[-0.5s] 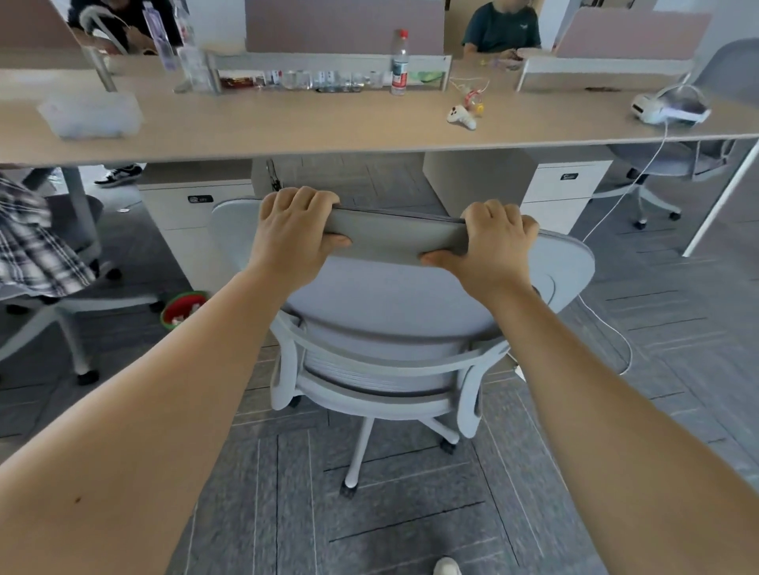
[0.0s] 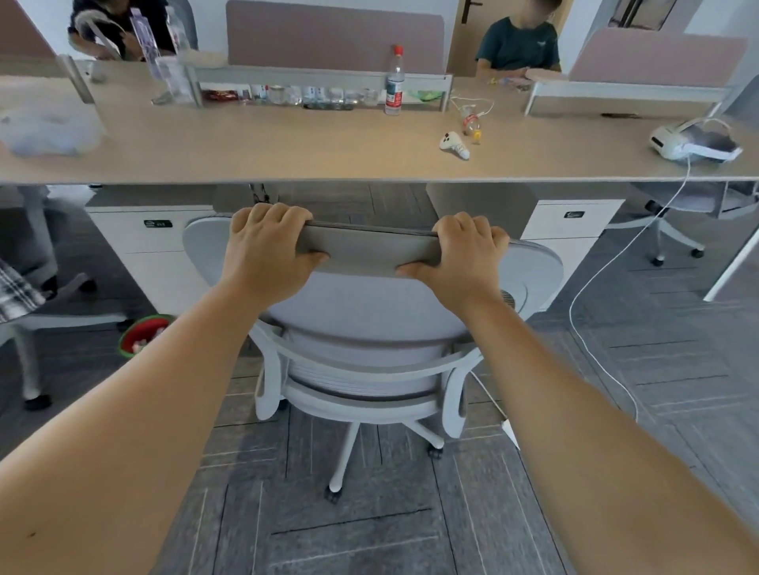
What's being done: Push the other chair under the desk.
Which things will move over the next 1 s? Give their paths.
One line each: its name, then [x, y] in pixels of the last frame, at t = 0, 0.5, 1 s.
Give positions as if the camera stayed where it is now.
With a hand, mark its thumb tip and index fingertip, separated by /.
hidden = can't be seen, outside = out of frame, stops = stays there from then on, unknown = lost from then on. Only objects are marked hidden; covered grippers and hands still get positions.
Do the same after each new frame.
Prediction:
gray wheeled office chair: [368, 328] [386, 232] [383, 180]
left hand: [324, 250]/[304, 214] [375, 178]/[343, 162] [370, 134]/[346, 124]
right hand: [395, 260]/[435, 239] [415, 180]/[440, 166] [405, 135]/[425, 124]

